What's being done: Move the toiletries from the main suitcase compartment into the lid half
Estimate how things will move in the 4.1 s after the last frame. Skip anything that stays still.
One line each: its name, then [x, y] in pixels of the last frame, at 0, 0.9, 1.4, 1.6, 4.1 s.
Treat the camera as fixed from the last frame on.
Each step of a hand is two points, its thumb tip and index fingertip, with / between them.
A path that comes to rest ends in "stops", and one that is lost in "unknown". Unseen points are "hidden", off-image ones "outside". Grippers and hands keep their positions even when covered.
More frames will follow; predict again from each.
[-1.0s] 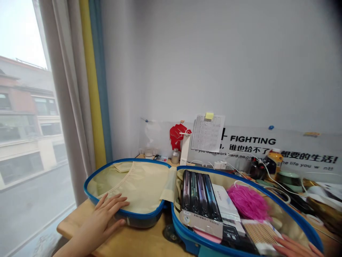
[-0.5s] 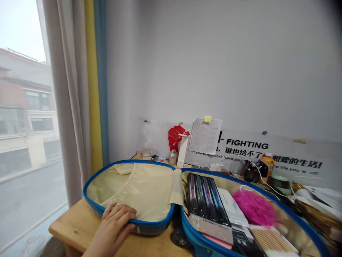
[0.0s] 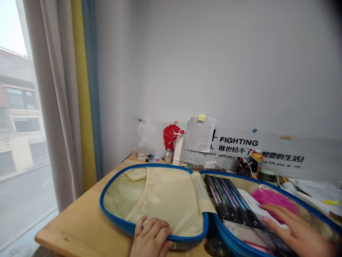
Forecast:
blue suitcase with beige lining: [209, 205] [217, 205] stops
multipack of dark toothbrushes: [233, 210] [234, 198] [244, 188] [212, 168] [158, 185]
white wet wipes pack: [256, 207] [256, 207] [256, 207] hidden [218, 167]
left hand: [166, 236]/[169, 234] [142, 219]/[149, 209] [140, 226]/[148, 209] stops

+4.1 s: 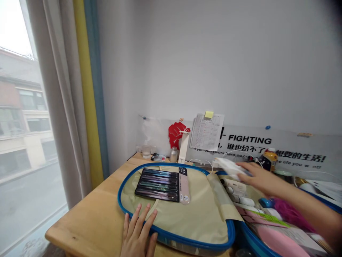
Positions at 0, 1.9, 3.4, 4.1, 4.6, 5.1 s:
white wet wipes pack: [231, 168] [148, 203] stops
pink bath pouf: [291, 213] [279, 186] [138, 181] stops
slim pink and green packet: [255, 213] [255, 213] [255, 213] [259, 208] [188, 203] [183, 207]
right hand: [237, 171]/[235, 164] [259, 173]/[261, 164] [254, 202]/[251, 202] [276, 213]/[274, 214] [200, 204]/[194, 200] [197, 198]/[191, 193]

